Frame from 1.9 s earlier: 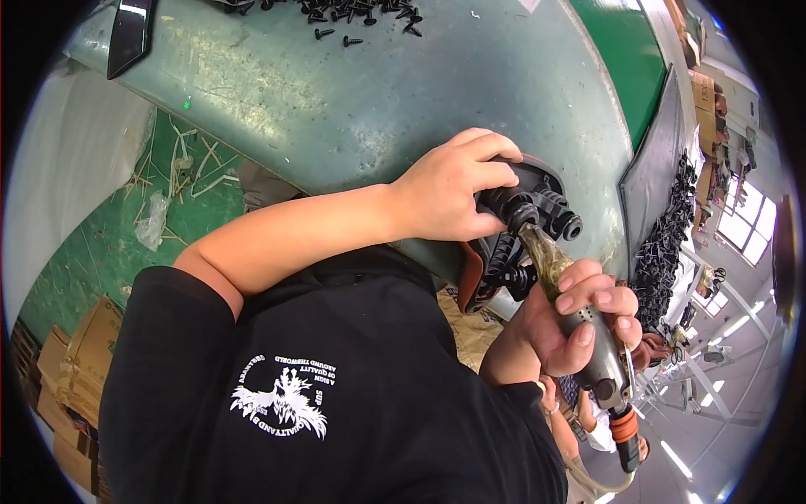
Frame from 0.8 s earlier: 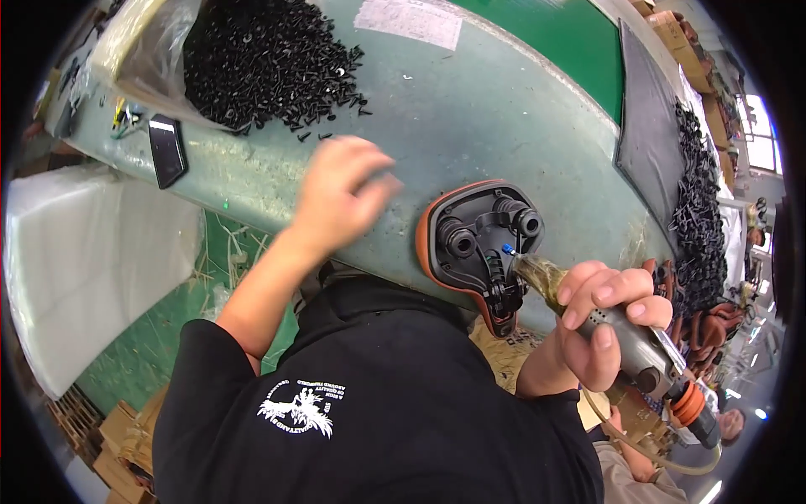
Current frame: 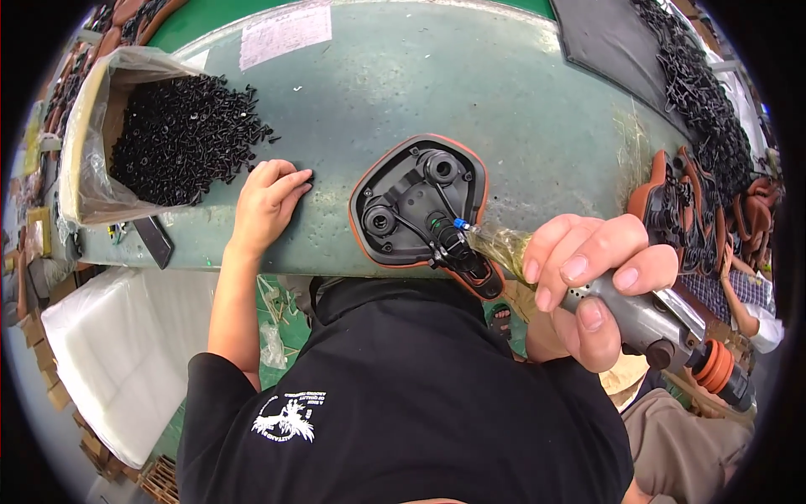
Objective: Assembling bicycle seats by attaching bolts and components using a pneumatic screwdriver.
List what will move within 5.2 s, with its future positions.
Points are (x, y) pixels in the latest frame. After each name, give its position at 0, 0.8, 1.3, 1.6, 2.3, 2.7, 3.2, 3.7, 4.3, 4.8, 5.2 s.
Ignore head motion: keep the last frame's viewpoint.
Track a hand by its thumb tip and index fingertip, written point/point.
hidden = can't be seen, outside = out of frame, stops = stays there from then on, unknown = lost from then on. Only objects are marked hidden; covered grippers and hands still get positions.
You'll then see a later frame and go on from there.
silver pneumatic screwdriver with orange collar: (617, 309) (688, 343) (636, 335) (650, 299) (493, 183) (589, 224) (624, 234) (579, 170) (477, 151) (428, 194) (281, 323)
brown bicycle seat with black base: (422, 212) (422, 212) (422, 212) (430, 214) (411, 217) (411, 208) outside (136, 14) hidden hidden hidden
left hand: (302, 188)/(304, 173) (409, 249)/(428, 231) (428, 230)/(449, 142) (420, 191)/(442, 142) (443, 196)/(434, 162) (422, 189)/(441, 157) (235, 28)/(226, 24) (268, 146)/(259, 141) (266, 225)/(257, 229) (263, 226)/(252, 234) (269, 272)/(263, 268)
right hand: (585, 308)/(631, 284) (591, 346)/(639, 317) (604, 348)/(658, 332) (571, 271)/(624, 242) (453, 179)/(464, 158) (480, 205)/(504, 171) (557, 207)/(578, 189) (521, 164)/(533, 144) (480, 156)/(493, 112) (435, 170)/(438, 123) (283, 317)/(281, 311)

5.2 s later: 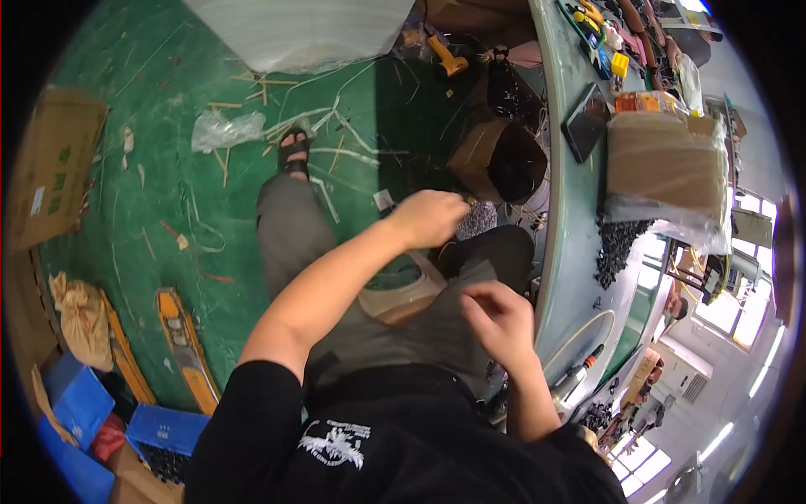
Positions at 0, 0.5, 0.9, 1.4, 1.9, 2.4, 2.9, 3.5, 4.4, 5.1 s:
small open cardboard box of tools: (499, 161) (495, 145) (495, 154) (385, 126) (347, 123) stops
black bicycle seat: (516, 166) (516, 166) (516, 166) (516, 166) (345, 157) (332, 158) (340, 153) stops
gold pneumatic screwdriver: hidden hidden hidden hidden hidden (352, 137) (352, 137) (335, 146) (530, 179) (658, 365)
left hand: (453, 224)/(458, 215) (345, 177)/(341, 160) (378, 173)/(377, 154) (372, 170)/(368, 154) (360, 184)/(356, 174) (370, 203)/(369, 201) (378, 213)/(376, 206) (375, 199)/(376, 195) (347, 202)/(348, 198) (560, 287)/(576, 289)
right hand: (464, 300)/(466, 293) (467, 141)/(480, 142) (462, 154)/(466, 154) (348, 168)/(344, 165) (339, 140)/(342, 126) (349, 155)/(354, 150) (342, 167)/(346, 162) (347, 145)/(347, 148) (518, 177)/(514, 166) (669, 372)/(660, 363)

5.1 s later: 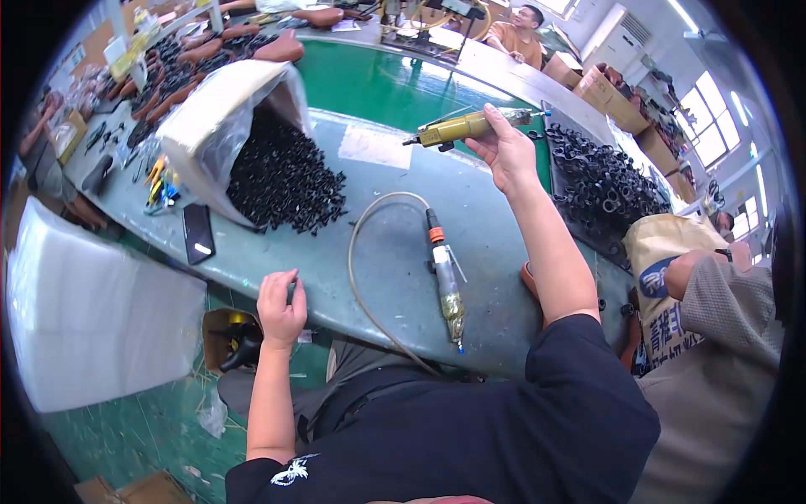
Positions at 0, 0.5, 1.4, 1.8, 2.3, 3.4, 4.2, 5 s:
silver pneumatic screwdriver with orange collar: (445, 277) (445, 277) (445, 277) (445, 277) (445, 277) (454, 258) (500, 336) (548, 315)
gold pneumatic screwdriver: (469, 127) (489, 132) (539, 99) stops
left hand: (294, 284)/(291, 275) (301, 280)/(302, 272) (298, 277)/(300, 270) (297, 272)/(298, 266) (301, 274)/(301, 268) (312, 273)/(310, 265) (332, 230)/(328, 211) (336, 211)/(332, 209)
right hand: (486, 107)/(479, 116) (501, 121)/(496, 129) (461, 109)/(460, 107) (414, 187)/(401, 174) (389, 315)/(379, 297) (439, 275)/(464, 266) (458, 321)/(484, 302) (507, 309)/(525, 300)

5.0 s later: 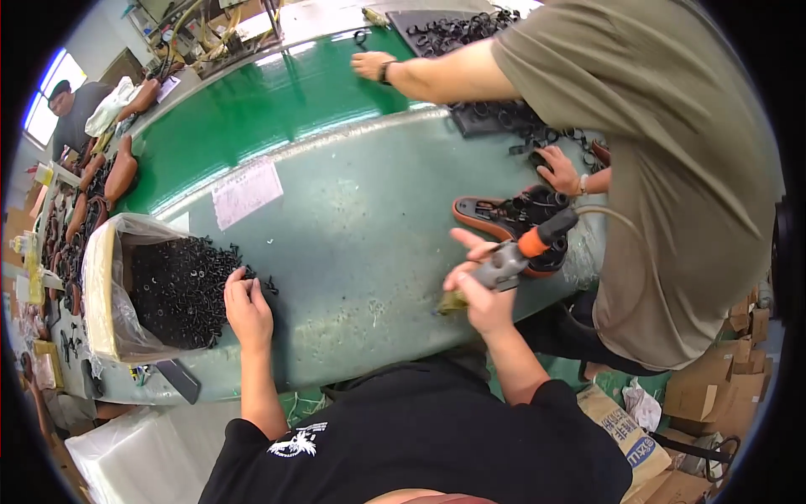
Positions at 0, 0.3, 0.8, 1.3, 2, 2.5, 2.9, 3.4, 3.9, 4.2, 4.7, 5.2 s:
silver pneumatic screwdriver with orange collar: (501, 266) (524, 238) (444, 292) (572, 303) (526, 350) (479, 309) (460, 298) (383, 310) (387, 292) (452, 313) (519, 309) (589, 336)
brown bicycle seat with black base: (523, 227) (523, 227) (429, 248) (404, 280) (404, 280) (404, 285) (396, 287) (401, 288) (391, 302) (415, 289) stops
left hand: (251, 281)/(247, 282) (296, 277)/(292, 271) (332, 251)/(331, 249) (381, 314)/(390, 306) (378, 324)/(395, 322) (384, 288)/(367, 252) (377, 285)/(358, 255) (389, 290)/(376, 263) (387, 287)/(376, 257) (307, 283)/(296, 269) (260, 291)/(255, 286) (384, 331)/(390, 314)
right hand: (457, 275)/(471, 255) (494, 244)/(504, 234) (450, 321)/(420, 299) (526, 327)/(527, 282) (466, 369)/(486, 343) (447, 316)/(459, 281) (417, 296)/(426, 266) (387, 301)/(405, 273) (359, 292)/(348, 262) (386, 311)/(373, 285) (450, 317)/(456, 291) (503, 359)/(518, 329)

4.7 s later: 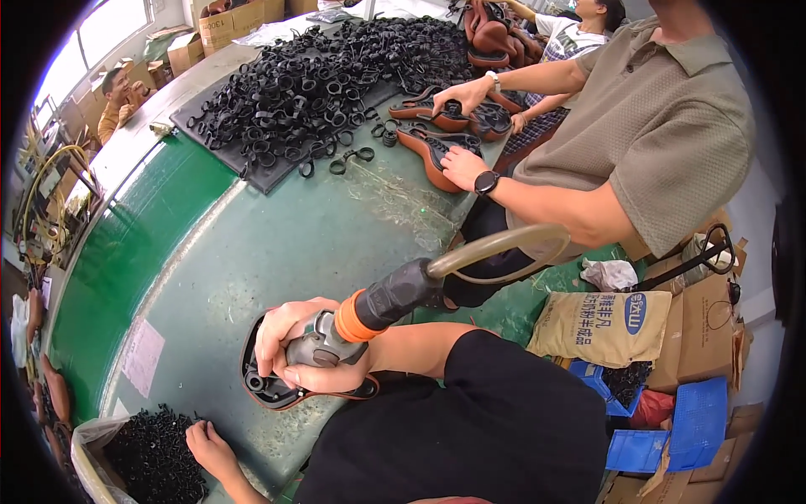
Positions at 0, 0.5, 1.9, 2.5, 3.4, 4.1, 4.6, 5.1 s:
silver pneumatic screwdriver with orange collar: (338, 334) (369, 343) (305, 316) (278, 302) (327, 260) (328, 313) (317, 400) (396, 423)
brown bicycle seat with black base: (290, 369) (290, 369) (285, 365) (291, 376) (72, 327) stops
brown bicycle seat with black base: (438, 156) (438, 156) (438, 156) (438, 156) (438, 156) (287, 364) (359, 375) (359, 375)
left hand: (205, 427)/(199, 425) (283, 407)/(277, 392) (284, 345)/(275, 320) (292, 340)/(281, 312) (209, 419)/(200, 416) (188, 403)/(189, 400) (233, 406)/(240, 398) (266, 421)/(251, 383)
right hand: (290, 376)/(268, 359) (323, 395)/(297, 372) (266, 336)/(249, 320) (263, 329)/(237, 303) (310, 282)/(305, 264) (327, 362)/(310, 343) (290, 460)/(271, 441) (345, 472)/(345, 462)

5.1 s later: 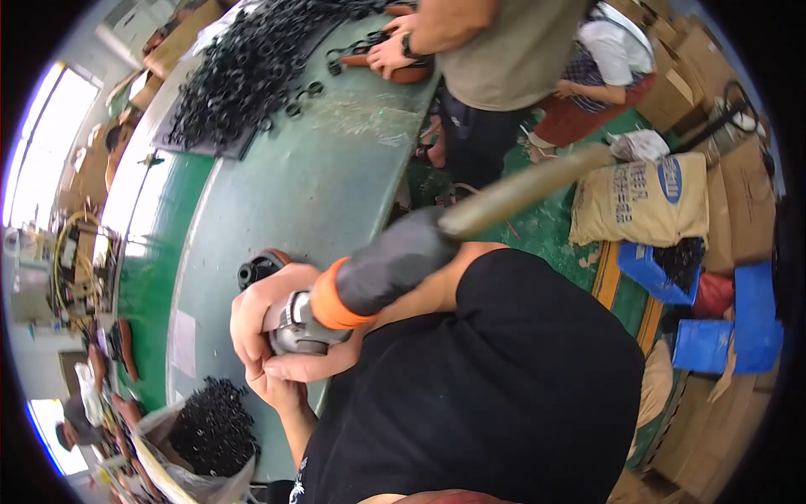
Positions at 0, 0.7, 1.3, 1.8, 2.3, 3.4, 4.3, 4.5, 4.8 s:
silver pneumatic screwdriver with orange collar: (321, 312) (203, 278) (201, 296) (202, 335) (198, 340) (223, 346) (215, 257) (234, 234) (228, 221)
brown bicycle seat with black base: (264, 271) (246, 309) (245, 313) (271, 309) (274, 306) (270, 300) (279, 303) stops
left hand: (257, 351)/(247, 320) (283, 322)/(239, 310) (270, 325)/(243, 321) (281, 318)/(254, 318) (280, 315)/(254, 314) (282, 317)/(256, 315) (240, 391)/(235, 394) (240, 388)/(237, 391) (233, 360)/(231, 361)
right hand: (274, 372)/(260, 356) (216, 293)/(191, 269) (211, 322)/(191, 306) (214, 343)/(196, 326) (206, 343)/(186, 327) (243, 349)/(215, 341) (223, 299)/(197, 292) (229, 287)/(202, 279) (223, 283)/(192, 265)

